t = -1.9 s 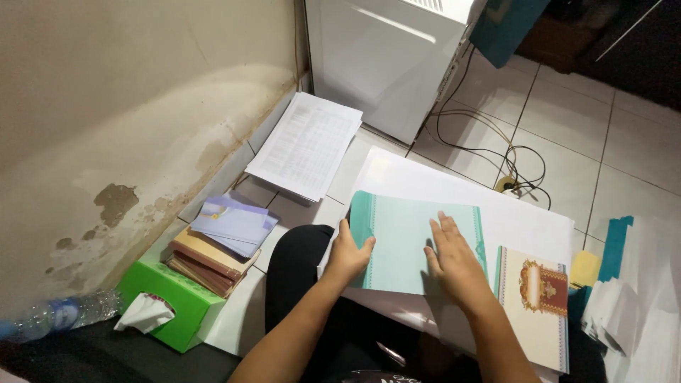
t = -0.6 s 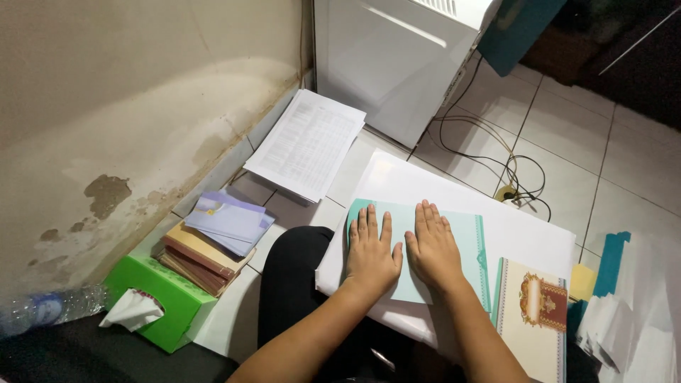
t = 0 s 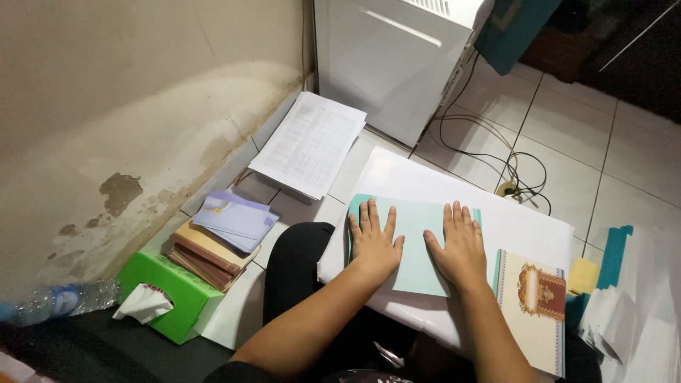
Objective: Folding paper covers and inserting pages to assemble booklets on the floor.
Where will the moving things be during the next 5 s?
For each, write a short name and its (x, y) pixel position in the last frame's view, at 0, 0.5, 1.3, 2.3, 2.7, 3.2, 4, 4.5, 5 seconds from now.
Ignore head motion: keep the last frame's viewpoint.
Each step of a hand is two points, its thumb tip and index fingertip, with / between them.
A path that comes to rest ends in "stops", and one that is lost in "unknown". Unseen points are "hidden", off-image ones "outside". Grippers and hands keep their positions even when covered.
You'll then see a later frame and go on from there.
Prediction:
left hand: (404, 236)/(391, 210) (414, 226)/(396, 200) (413, 226)/(401, 200) (414, 231)/(400, 204) (429, 264)/(428, 235) (434, 234)/(430, 208) (403, 227)/(382, 199) (430, 256)/(429, 227) (431, 245)/(427, 218)
right hand: (424, 229)/(446, 208) (423, 228)/(430, 206) (430, 235)/(456, 218) (432, 243)/(454, 223) (433, 242)/(455, 222) (437, 245)/(454, 222) stops

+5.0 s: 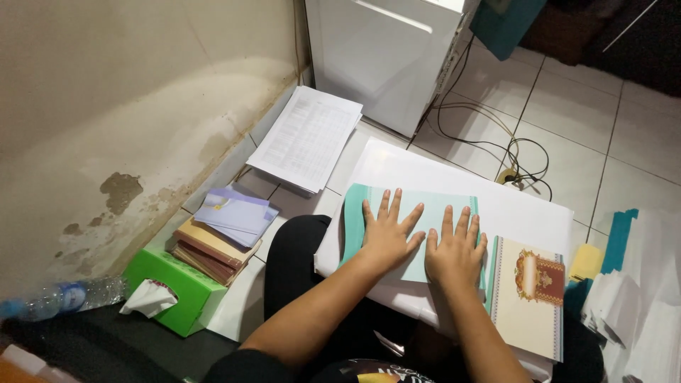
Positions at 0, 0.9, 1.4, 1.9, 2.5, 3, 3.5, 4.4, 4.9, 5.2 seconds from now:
cream and brown card cover with mint inside: (527, 295) (527, 295) (527, 295) (527, 294) (530, 293) (452, 243) (429, 235) stops
left hand: (424, 232)/(420, 206) (393, 238)/(387, 210) (397, 238)/(388, 211) (437, 248)/(444, 236) (439, 251)/(441, 249) (412, 231)/(409, 234) (382, 240)/(373, 228) (378, 239)/(367, 224) (376, 240)/(365, 223) (383, 239)/(358, 200)
right hand: (432, 231)/(448, 209) (406, 219)/(415, 194) (414, 258)/(422, 231) (524, 290)/(552, 278) (536, 294)/(588, 267) (422, 263)/(428, 224) (425, 256)/(435, 230) (423, 254)/(432, 229) (408, 238)/(418, 213) (410, 239)/(418, 212)

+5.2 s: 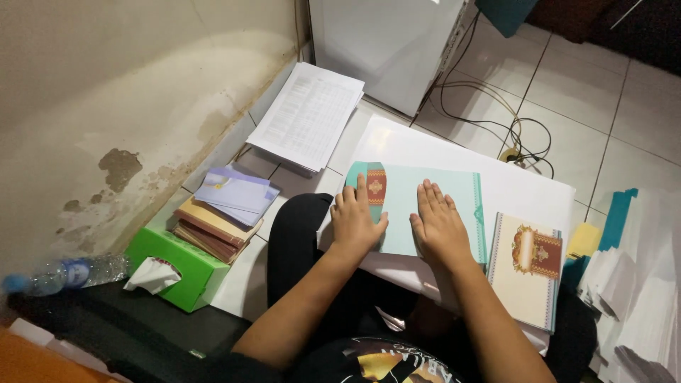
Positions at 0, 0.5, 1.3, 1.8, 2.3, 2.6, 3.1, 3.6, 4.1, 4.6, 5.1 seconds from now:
left hand: (384, 214)/(359, 175) (378, 207)/(379, 186) (401, 184)/(382, 163) (401, 185)/(384, 162) (400, 188)/(390, 165) (400, 186)/(390, 164) (399, 197)/(391, 171) (392, 218)/(387, 190) (396, 191)/(371, 165) (400, 195)/(386, 167) (406, 193)/(389, 165)
right hand: (411, 215)/(419, 188) (410, 214)/(418, 187) (410, 200)/(417, 175) (406, 205)/(417, 179) (401, 238)/(416, 201) (406, 192)/(416, 168) (415, 210)/(421, 185) (417, 195)/(422, 172) (433, 200)/(456, 183) (412, 189)/(419, 167) (421, 212)/(431, 189)

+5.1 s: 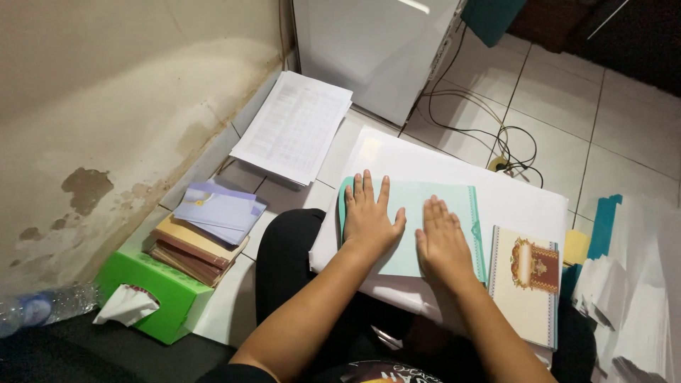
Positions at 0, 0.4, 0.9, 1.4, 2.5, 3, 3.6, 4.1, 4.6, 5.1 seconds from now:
left hand: (404, 210)/(384, 180) (403, 208)/(385, 180) (416, 198)/(417, 182) (413, 196)/(416, 180) (396, 214)/(380, 185) stops
right hand: (419, 228)/(428, 204) (416, 201)/(428, 179) (429, 284)/(431, 237) (423, 213)/(430, 188) (417, 205)/(427, 182) (436, 235)/(459, 208) (430, 232)/(449, 206) (405, 211)/(412, 186) (408, 244)/(411, 214) (407, 213)/(410, 187)

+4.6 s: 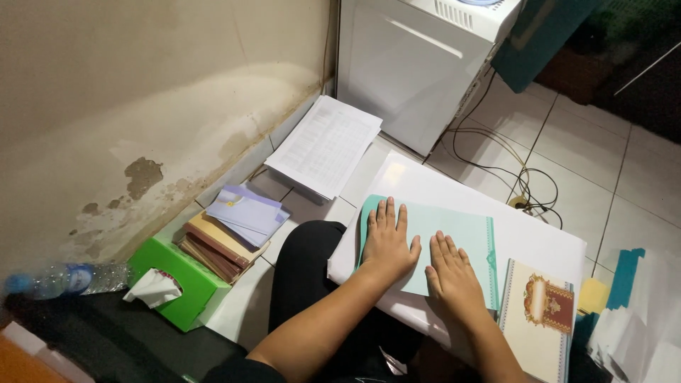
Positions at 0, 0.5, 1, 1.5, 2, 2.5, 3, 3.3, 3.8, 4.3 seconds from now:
left hand: (419, 239)/(402, 208) (418, 238)/(401, 208) (418, 238)/(402, 208) (418, 238)/(402, 208) (417, 238)/(402, 208) (417, 238)/(402, 208) (419, 236)/(403, 207) (431, 230)/(414, 205) (449, 225)/(444, 203) (448, 224)/(443, 204)
right hand: (425, 267)/(431, 239) (427, 237)/(431, 213) (427, 247)/(434, 222) (429, 245)/(435, 221) (437, 239)/(447, 219) (438, 239)/(447, 219) (447, 241)/(470, 226) stops

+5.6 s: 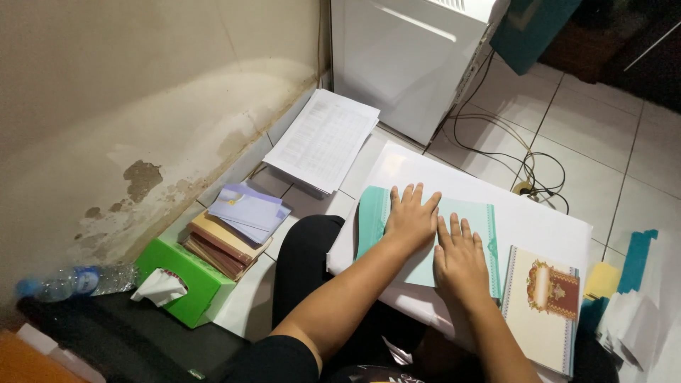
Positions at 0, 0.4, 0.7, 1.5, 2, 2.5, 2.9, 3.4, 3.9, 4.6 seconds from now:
cream and brown card cover with mint inside: (541, 306) (541, 306) (541, 306) (541, 306) (541, 306) (541, 306) (541, 306) (541, 304) (518, 263) (483, 262)
left hand: (437, 210)/(439, 197) (449, 239)/(453, 212) (445, 244)/(451, 220) (420, 257)/(414, 225) (413, 262)/(416, 234) outside outside (443, 253)/(431, 264) (463, 265)/(473, 259) (448, 265)/(461, 261)
right hand: (436, 247)/(441, 221) (448, 255)/(472, 231) (449, 255)/(471, 232) (424, 243)/(441, 219) (481, 301)/(482, 284) (539, 335)/(573, 341) (496, 320)/(548, 305) (506, 309)/(536, 303) (573, 306)/(551, 282) (457, 304)/(472, 279)

